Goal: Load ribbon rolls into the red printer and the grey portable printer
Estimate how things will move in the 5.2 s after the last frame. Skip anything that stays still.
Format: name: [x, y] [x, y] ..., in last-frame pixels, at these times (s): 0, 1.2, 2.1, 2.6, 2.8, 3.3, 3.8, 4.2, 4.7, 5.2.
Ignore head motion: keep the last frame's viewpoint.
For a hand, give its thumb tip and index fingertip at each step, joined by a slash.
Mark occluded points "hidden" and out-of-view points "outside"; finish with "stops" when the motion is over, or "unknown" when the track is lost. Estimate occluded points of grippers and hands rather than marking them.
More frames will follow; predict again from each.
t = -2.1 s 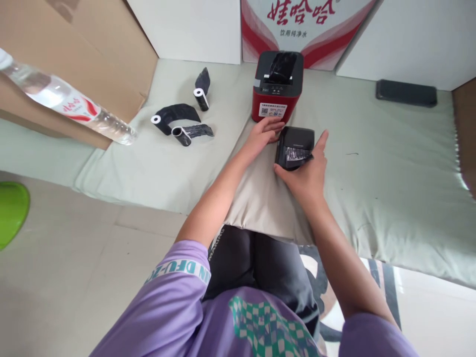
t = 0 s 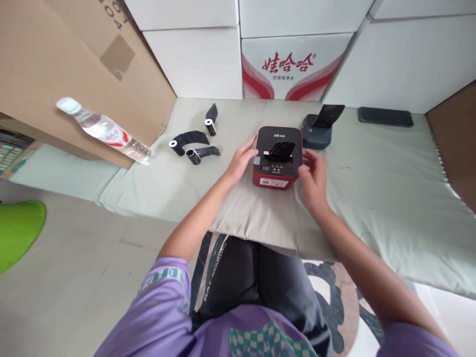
black ribbon roll with white core: hidden [279, 152] [278, 148] [276, 136] [210, 107] [222, 134] stops
black ribbon roll with glossy printed tail: [195, 156] [195, 156] [195, 156] [195, 156] [195, 156] [193, 155] [192, 155] [192, 127] [276, 150] [277, 155]
left hand: [257, 150]/[262, 135] [265, 150]/[259, 126] [271, 150]/[272, 153] [264, 143]/[268, 131] [224, 118]/[213, 113] [228, 136]/[216, 132] [197, 158]/[191, 155] [204, 126]/[210, 129] [273, 153]/[281, 143] [272, 153]/[275, 155]
right hand: [297, 166]/[303, 152] [307, 156]/[303, 151] [306, 152]/[302, 150] [304, 153]/[299, 150] stops

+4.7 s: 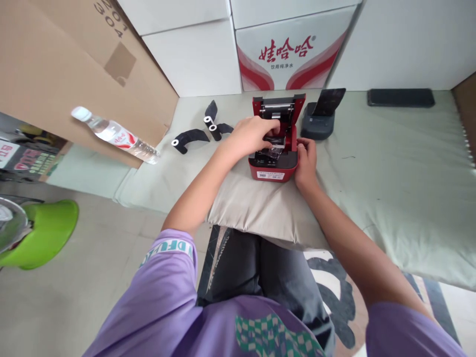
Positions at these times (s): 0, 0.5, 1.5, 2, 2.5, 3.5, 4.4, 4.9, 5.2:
red printer with black lid: [274, 150] [275, 150] [274, 150] [275, 149] [276, 149] [274, 104] stops
grey portable printer: [317, 121] [317, 121] [317, 121] [317, 121] [317, 121] [317, 121] [318, 118] [296, 144] [272, 158]
left hand: [270, 145]/[278, 134] [269, 145]/[273, 147] [272, 156]/[274, 152] [259, 140]/[258, 123] [259, 144]/[260, 123] [255, 99]/[259, 105] [271, 149]/[267, 154] [268, 142]/[268, 152] [258, 145]/[257, 155]
right hand: [301, 142]/[297, 142] [300, 141]/[296, 141] [300, 126]/[294, 129] [292, 140]/[296, 119] [291, 143]/[297, 119] [267, 124]/[285, 92] [301, 132]/[330, 112] [277, 163]/[312, 125] [260, 174]/[290, 140]

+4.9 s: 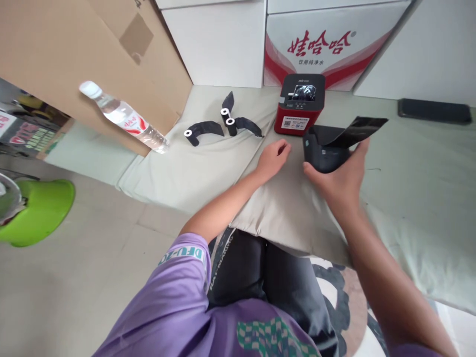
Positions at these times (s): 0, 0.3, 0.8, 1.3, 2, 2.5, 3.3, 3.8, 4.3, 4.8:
grey portable printer: [326, 150] [293, 162] [291, 165] [295, 166] stops
left hand: [290, 144]/[288, 154] [277, 146]/[276, 156] [273, 163]/[272, 166] [275, 163]/[272, 163] [278, 163]/[272, 165] [277, 163]/[274, 166] [283, 164]/[273, 164] [278, 161]/[275, 165] [272, 167]/[281, 160] [268, 172]/[282, 162]
right hand: [299, 168]/[346, 131] [277, 177]/[316, 144] [274, 184]/[314, 148] [282, 178]/[315, 146] [283, 175]/[313, 142] [284, 175]/[313, 144] [289, 172]/[314, 145] stops

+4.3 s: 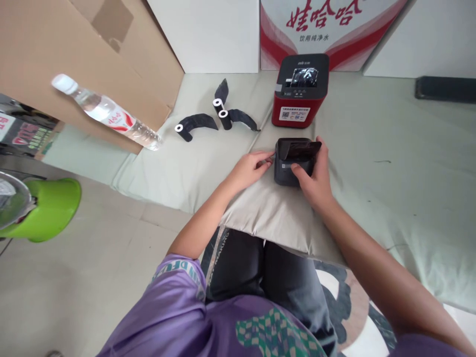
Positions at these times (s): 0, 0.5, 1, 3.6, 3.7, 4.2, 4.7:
black ribbon roll with white core: [226, 119] [226, 119] [226, 119] [226, 119] [226, 119] [226, 119] [230, 101]
black ribbon roll with long curved tail: hidden hidden hidden [235, 76] [243, 91] [242, 102] [242, 102]
left hand: [268, 163]/[278, 154] [264, 167]/[279, 156] [263, 166]/[277, 155] [248, 77]/[232, 80] [251, 96]/[236, 93] [220, 94]/[217, 95] [256, 102]/[254, 100]
right hand: [290, 167]/[313, 137] [289, 166]/[312, 137] [290, 165]/[313, 137] [279, 171]/[309, 133] stops

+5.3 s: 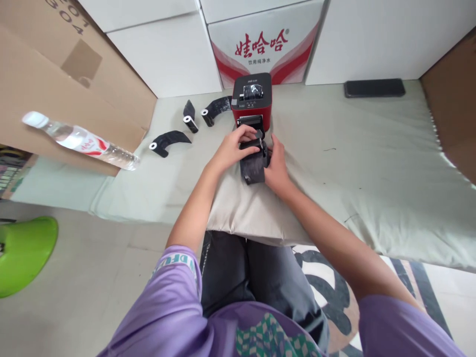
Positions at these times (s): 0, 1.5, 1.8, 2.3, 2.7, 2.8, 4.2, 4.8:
grey portable printer: [254, 160] [255, 158] [254, 160] [256, 161] [257, 161] [258, 161] [266, 155] [302, 109]
left hand: [259, 150]/[258, 135] [255, 153]/[254, 152] [237, 140]/[247, 142] [250, 150]/[255, 135] [247, 144]/[250, 133] [242, 141]/[247, 133] [241, 161]/[246, 161] [243, 162]/[247, 161]

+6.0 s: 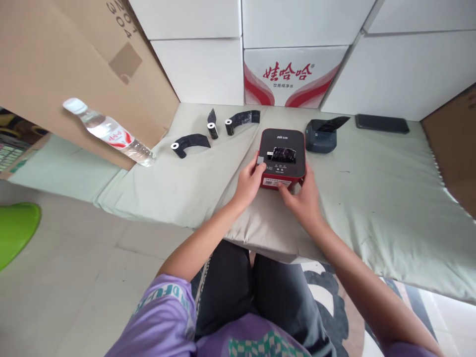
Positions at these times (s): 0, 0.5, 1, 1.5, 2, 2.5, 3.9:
left hand: [263, 160]/[265, 148] [261, 149]/[266, 132] [261, 157]/[267, 129] [262, 157]/[264, 129] [262, 157]/[262, 140] [261, 145]/[268, 141] [274, 154]/[277, 148]
right hand: [281, 182]/[299, 155] [311, 153]/[306, 147] [313, 151]/[307, 148] [310, 151]/[305, 148] [309, 151]/[305, 148] [308, 150]/[305, 147] [304, 150]/[302, 148]

